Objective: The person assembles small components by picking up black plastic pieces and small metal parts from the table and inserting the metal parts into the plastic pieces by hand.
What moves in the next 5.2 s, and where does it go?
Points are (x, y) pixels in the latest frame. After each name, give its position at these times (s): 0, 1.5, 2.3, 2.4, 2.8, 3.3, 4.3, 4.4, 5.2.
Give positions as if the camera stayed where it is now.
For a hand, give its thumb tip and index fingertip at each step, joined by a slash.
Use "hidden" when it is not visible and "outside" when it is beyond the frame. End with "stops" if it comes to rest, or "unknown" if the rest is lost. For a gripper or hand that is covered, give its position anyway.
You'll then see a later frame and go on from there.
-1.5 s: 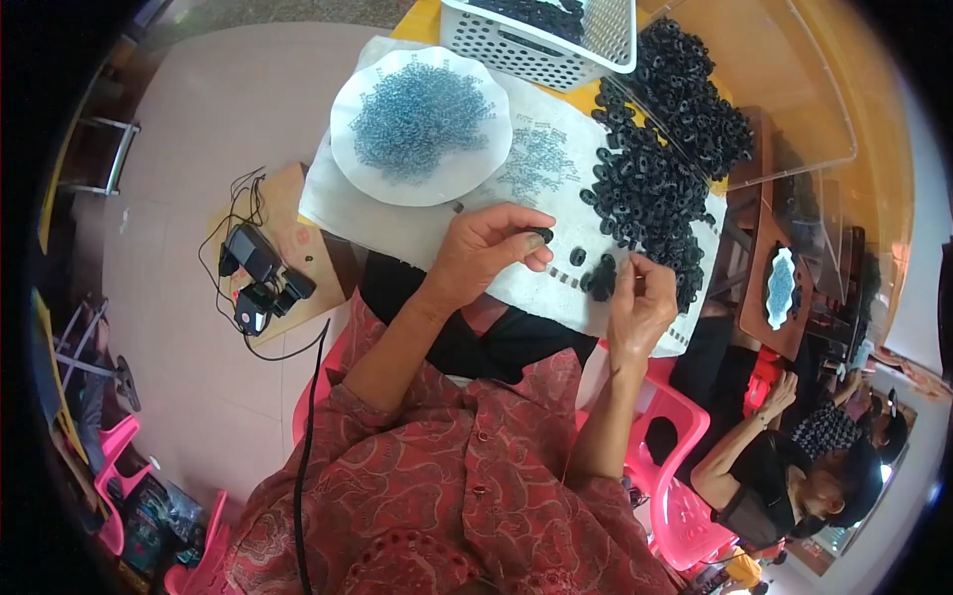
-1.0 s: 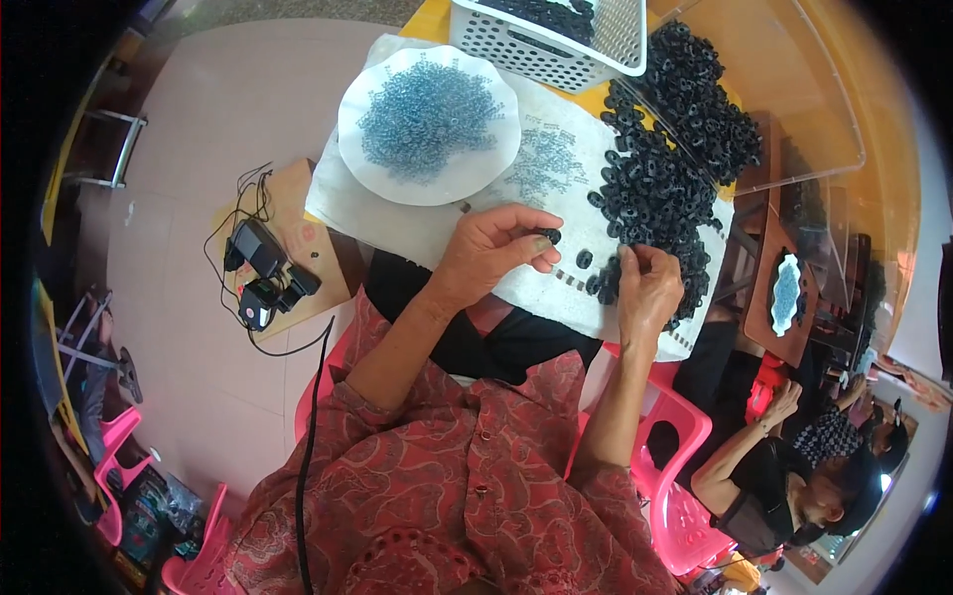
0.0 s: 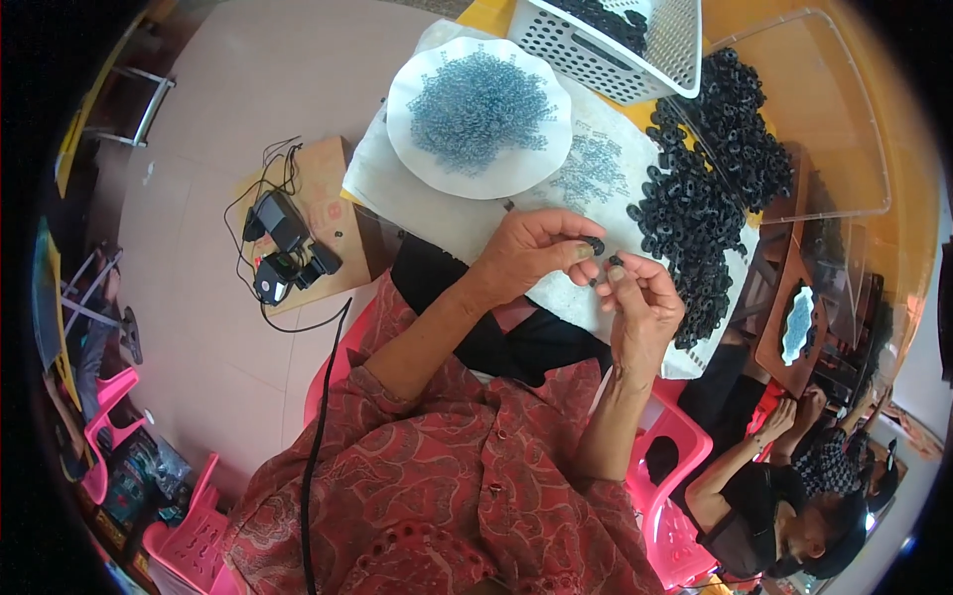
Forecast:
small black plastic insert: (615, 262) (599, 256) (596, 255) (597, 256) (598, 260) (597, 261) hidden hidden hidden
right hand: (619, 272)/(621, 257) (609, 259)/(608, 258) (603, 259)/(599, 257) (602, 261)/(596, 257) (607, 264)/(597, 255) (607, 264)/(602, 263) (607, 256)/(605, 257) (608, 256)/(605, 259) (612, 259)/(603, 250)

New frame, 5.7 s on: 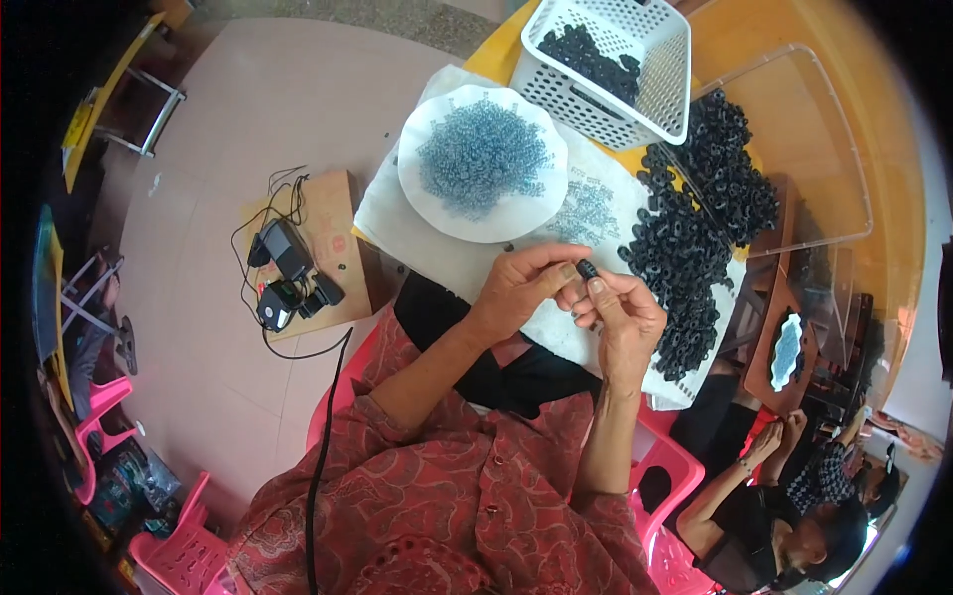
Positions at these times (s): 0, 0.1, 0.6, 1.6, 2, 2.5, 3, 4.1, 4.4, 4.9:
black oval plastic housing: hidden hidden (609, 307) (609, 307) (611, 307) (608, 309) (606, 310) (562, 262) stops
left hand: (567, 271)/(585, 254) (568, 270)/(584, 252) (573, 274)/(589, 260) (577, 295)/(593, 281) (606, 319)/(611, 298) (600, 315)/(605, 306) (595, 317)/(605, 304) (553, 260)/(569, 245) stops
right hand: (600, 282)/(596, 276) (608, 267)/(606, 259) (695, 130)/(688, 124) (663, 306)/(670, 306) (667, 310)/(671, 306) (648, 319)/(644, 313) (629, 322)/(636, 307) (598, 270)/(597, 264) (592, 253)/(592, 246) (593, 252)/(595, 252)

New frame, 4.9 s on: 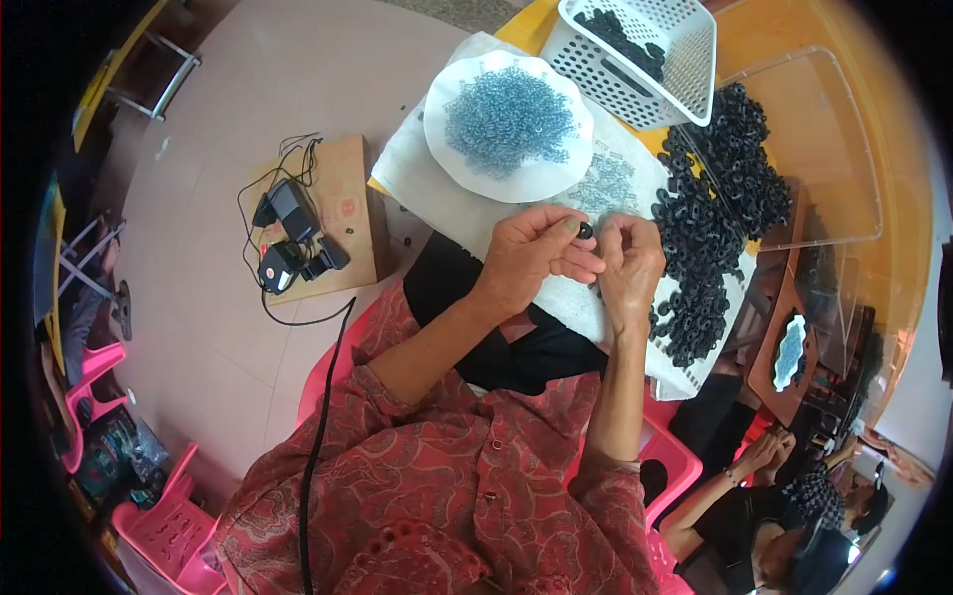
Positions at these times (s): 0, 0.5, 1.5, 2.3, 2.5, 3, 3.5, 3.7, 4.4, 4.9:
black oval plastic housing: (584, 231) (589, 236) (595, 254) (587, 236) (586, 233) (587, 236) (589, 238) (592, 242) (595, 251) (595, 256)
left hand: (571, 223)/(587, 219) (575, 229)/(590, 223) (586, 244)/(600, 242) (571, 230)/(592, 224) (566, 225)/(590, 221) (570, 228)/(593, 226) (572, 228)/(594, 229) (576, 231)/(593, 231) (581, 245)/(596, 239) (584, 250)/(598, 245)
right hand: (611, 227)/(612, 228) (618, 259)/(611, 260) (607, 263)/(607, 268) (612, 265)/(609, 248) (613, 266)/(611, 251) (615, 267)/(618, 248) (617, 270)/(617, 258) (621, 269)/(621, 257) (613, 265)/(611, 255) (609, 266)/(609, 260)

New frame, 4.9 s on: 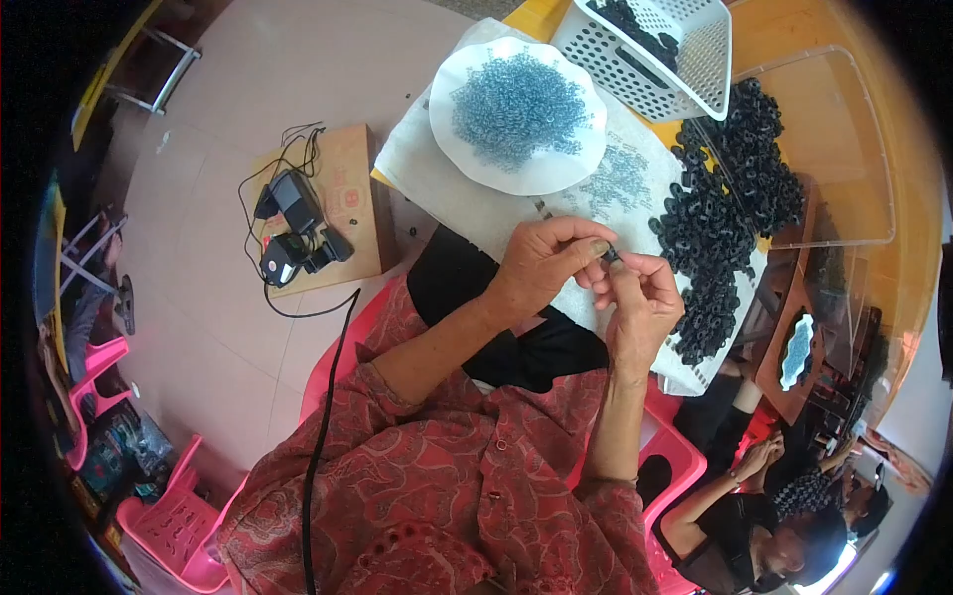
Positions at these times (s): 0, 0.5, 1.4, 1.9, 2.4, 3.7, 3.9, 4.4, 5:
black oval plastic housing: (608, 251) (604, 252) (605, 253) (600, 249) (602, 254) (603, 238) (646, 201) hidden hidden
left hand: (595, 245)/(610, 240) (594, 247)/(608, 242) (594, 248)/(609, 245) (590, 241)/(602, 240) (591, 243)/(604, 242) (588, 234)/(601, 231) (584, 229)/(600, 225) stops
right hand: (621, 262)/(621, 256) (614, 262)/(617, 259) (616, 262)/(614, 261) (612, 264)/(606, 256) (611, 264)/(610, 261) (618, 251)/(613, 244) (662, 214)/(654, 211) (727, 105)/(715, 100) (704, 297)/(702, 294)

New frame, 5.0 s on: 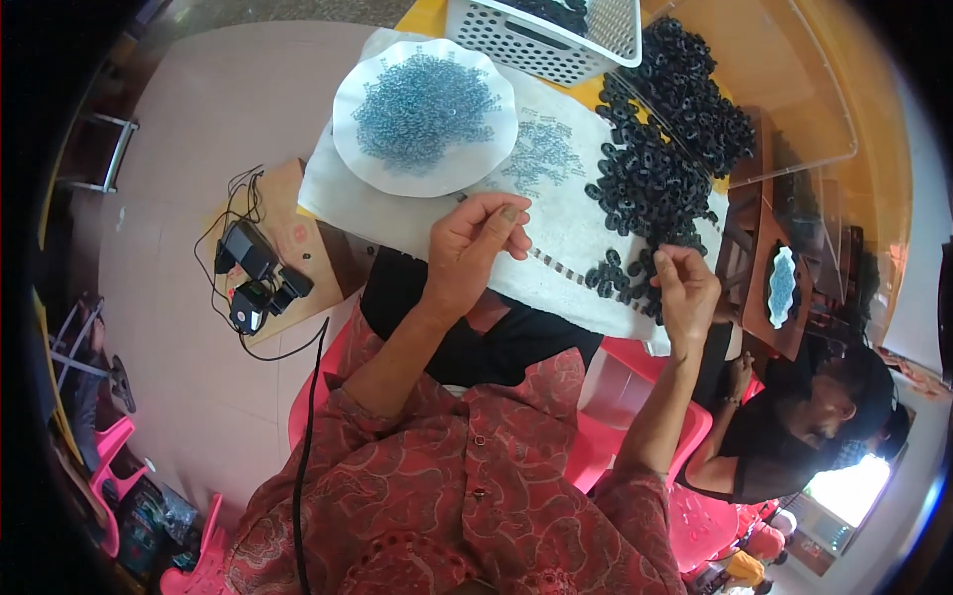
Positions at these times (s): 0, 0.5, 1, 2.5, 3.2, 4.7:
black oval plastic housing: (612, 256) (611, 255) (604, 250) (528, 214) (536, 225) (534, 236)
left hand: (510, 212)/(524, 206) (515, 219)/(528, 210) (533, 237)/(543, 225) (518, 223)/(529, 198) (526, 234)/(540, 212) (523, 238)/(540, 223)
right hand: (663, 253)/(661, 250) (617, 264)/(626, 258) (602, 260)/(609, 251) (563, 221)/(563, 221) (552, 235)/(552, 229) (558, 214)/(559, 210)

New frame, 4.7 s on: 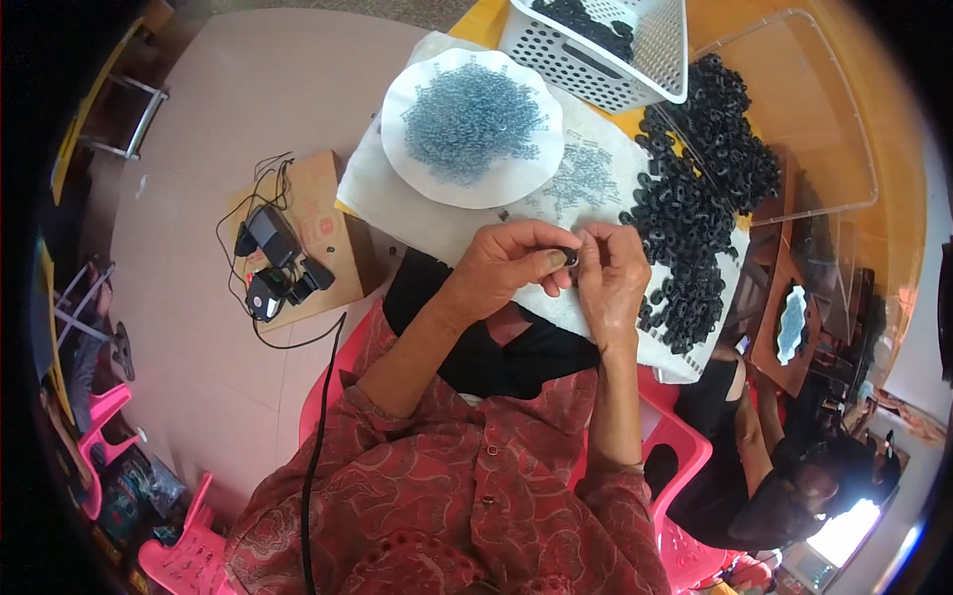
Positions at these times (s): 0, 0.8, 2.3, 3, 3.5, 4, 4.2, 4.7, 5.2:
small black plastic insert: hidden hidden hidden (653, 270) (585, 262) stops
right hand: (592, 238)/(593, 234) (674, 274)/(677, 265) (661, 291)/(661, 279) (653, 279)/(658, 275) (589, 271)/(589, 258) stops

